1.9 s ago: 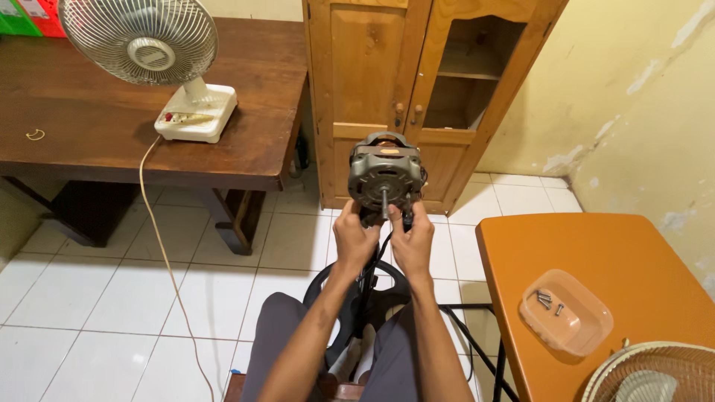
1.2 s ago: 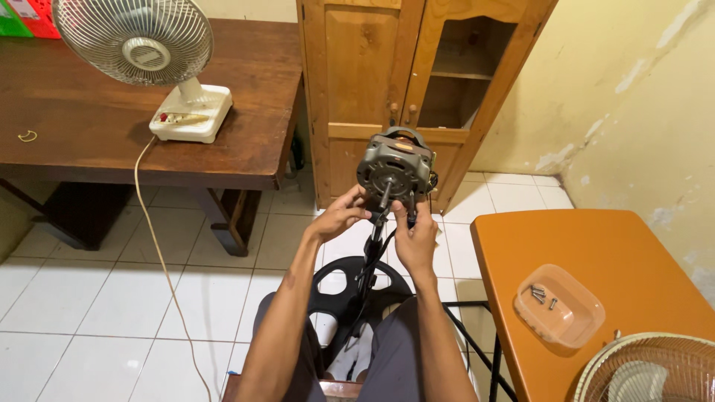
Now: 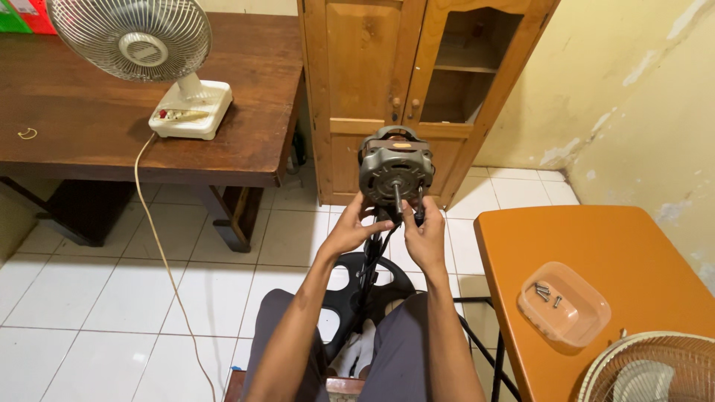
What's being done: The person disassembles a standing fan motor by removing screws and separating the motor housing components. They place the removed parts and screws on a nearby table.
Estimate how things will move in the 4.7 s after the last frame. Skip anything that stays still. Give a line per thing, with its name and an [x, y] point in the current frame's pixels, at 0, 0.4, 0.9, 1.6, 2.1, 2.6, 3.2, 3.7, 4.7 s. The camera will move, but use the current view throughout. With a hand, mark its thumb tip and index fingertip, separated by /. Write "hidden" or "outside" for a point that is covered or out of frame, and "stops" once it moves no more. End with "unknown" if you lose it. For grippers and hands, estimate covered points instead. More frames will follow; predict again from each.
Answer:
standing fan motor on black stand: [397, 144] [392, 146] [391, 148] [402, 128] [383, 129] [375, 128] stops
gray metal front motor cover: [397, 175] [389, 177] [390, 179] [399, 154] [380, 156] [374, 156] stops
black-handled screwdriver: [419, 208] [414, 211] [417, 214] [403, 228] [389, 217] [384, 217] [380, 213] [381, 219] [383, 219]
left hand: [393, 227]/[385, 187] [399, 208]/[383, 186] [394, 209]/[374, 192] [393, 156]/[396, 125] [375, 162]/[375, 129] [372, 190]/[368, 130] [371, 194]/[366, 131] stops
right hand: [403, 202]/[406, 203] [395, 204]/[399, 205] [398, 205]/[399, 201] [395, 222]/[392, 217] [380, 213]/[376, 205] [374, 210]/[369, 206] [370, 207]/[364, 203] [367, 214]/[369, 207] [369, 212]/[374, 210]

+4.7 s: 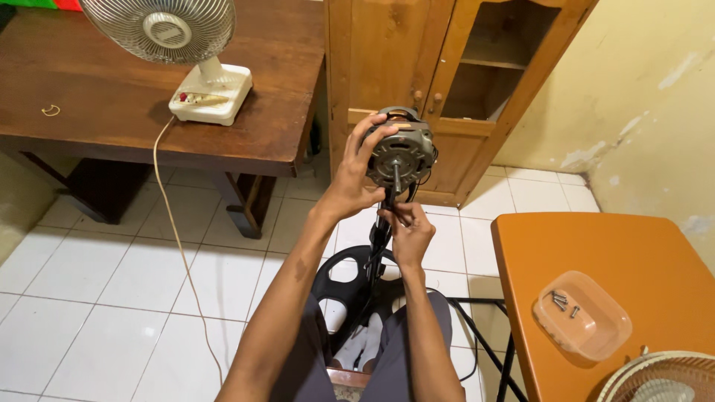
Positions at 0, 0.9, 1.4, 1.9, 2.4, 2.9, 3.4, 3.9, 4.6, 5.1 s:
left hand: [388, 190]/[394, 130] [395, 195]/[390, 188] [386, 192]/[389, 186] [394, 194]/[391, 188] [386, 187]/[390, 183] [390, 188]/[390, 183] [398, 193]/[390, 187] [390, 190]/[394, 184] [388, 198]/[387, 194] [384, 195]/[386, 196]
right hand: [388, 208]/[394, 207] [389, 213]/[395, 198] [391, 214]/[396, 200] [388, 216]/[396, 210] [383, 222]/[390, 213] [380, 227]/[387, 219] [384, 225]/[392, 220] [386, 220]/[390, 210] [396, 203]/[401, 196] [396, 185]/[393, 190]

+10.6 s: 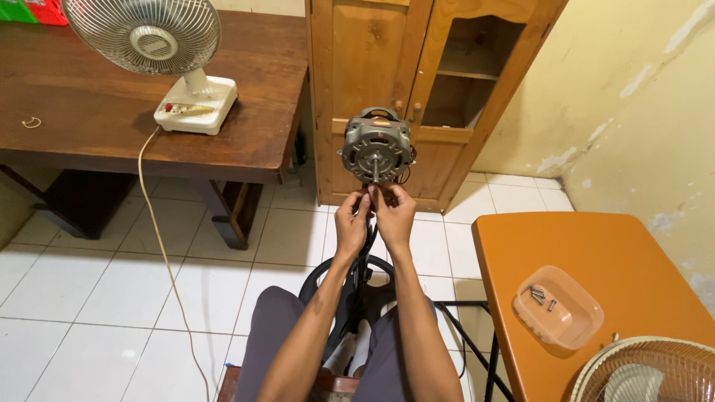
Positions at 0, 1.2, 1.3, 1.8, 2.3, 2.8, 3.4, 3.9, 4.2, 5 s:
black-handled screwdriver: hidden hidden hidden hidden hidden hidden [465, 241] [559, 314] [567, 327] [517, 269]
small metal screw: hidden hidden hidden hidden hidden [376, 195] [456, 225] [553, 292] [555, 305] hidden
left hand: [369, 196]/[374, 199] [368, 193]/[374, 196] [368, 194]/[374, 201] [369, 199]/[372, 193] [366, 192]/[372, 201] [374, 198]/[379, 198] [448, 229]/[455, 218] [529, 293]/[558, 287] [539, 300]/[561, 295] [516, 264]/[525, 249]
right hand: [373, 187]/[373, 187] [373, 187]/[375, 189] [372, 186]/[377, 190] [373, 187]/[374, 185] [372, 187]/[370, 191] [382, 193]/[382, 187] [455, 229]/[459, 218] [553, 294]/[557, 290] [564, 310]/[568, 304] [517, 270]/[521, 263]

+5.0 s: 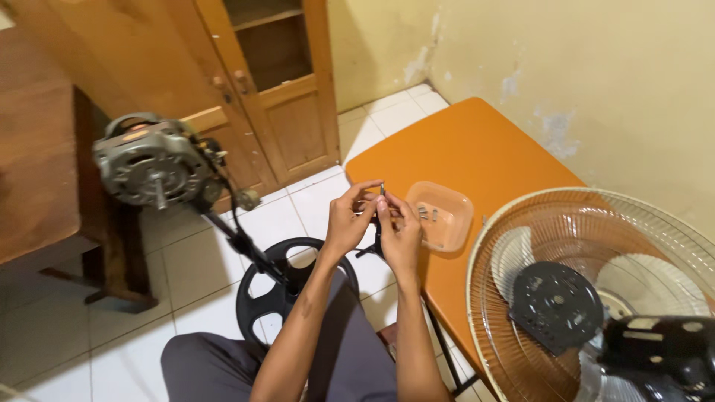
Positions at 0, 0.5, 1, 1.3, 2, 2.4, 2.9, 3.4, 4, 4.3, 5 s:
standing fan motor on black stand: [145, 138] [145, 138] [140, 131] [157, 126] [159, 158] [171, 152] [180, 143] [179, 144] [185, 148] stops
gray metal front motor cover: [153, 172] [153, 172] [152, 164] [170, 156] [180, 175] [194, 170] [201, 164] [201, 166] [206, 172] stops
black-handled screwdriver: [384, 202] [301, 206] [223, 192] [208, 180] [204, 161] [210, 157] [213, 155] [212, 158] stops
left hand: [378, 200]/[380, 181] [266, 197]/[264, 191] [146, 181]/[71, 148] [161, 171]/[106, 137] [196, 196]/[122, 185] [201, 214]/[140, 186] [172, 191]/[140, 152] [167, 192]/[139, 157] [172, 196]/[145, 161] [171, 194]/[146, 162] [176, 197]/[148, 167]
right hand: [382, 203]/[386, 194] [292, 209]/[289, 201] [207, 204]/[208, 186] [191, 193]/[195, 176] [149, 209]/[183, 139] [153, 215]/[183, 134] [153, 198]/[201, 133] [155, 199]/[196, 132] [155, 203]/[199, 139] [156, 208]/[204, 140] [156, 207]/[195, 138]

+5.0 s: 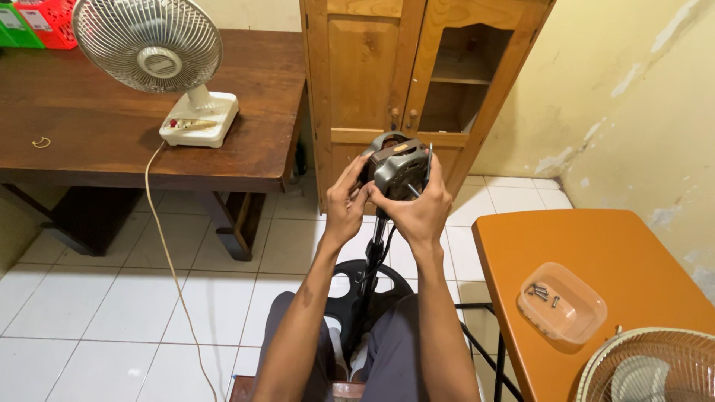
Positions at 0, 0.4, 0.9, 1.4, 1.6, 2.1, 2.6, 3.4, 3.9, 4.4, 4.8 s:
standing fan motor on black stand: [394, 153] [393, 154] [396, 153] [391, 158] [393, 158] [390, 162] [391, 162] [390, 163] [385, 159] [376, 153] [373, 149]
black-handled screwdriver: [428, 170] [426, 170] [430, 169] [430, 166] [433, 163] [430, 164] [431, 166] [437, 170] [430, 170] [420, 167] [417, 160]
left hand: [370, 183]/[368, 155] [368, 185]/[365, 156] [372, 183]/[369, 154] [381, 189]/[370, 162] [390, 192]/[365, 141] [397, 197]/[394, 145] [392, 194]/[390, 146] [392, 198]/[386, 131] [386, 196]/[361, 146] [373, 185]/[352, 137] [368, 183]/[351, 142]
right hand: [371, 185]/[424, 148] [369, 187]/[424, 154] [373, 186]/[425, 149] [380, 195]/[420, 144] [386, 195]/[419, 143] [395, 203]/[415, 140] [390, 207]/[418, 143] [394, 207]/[423, 145] [378, 195]/[426, 147] [363, 188]/[418, 148] [360, 184]/[407, 143]

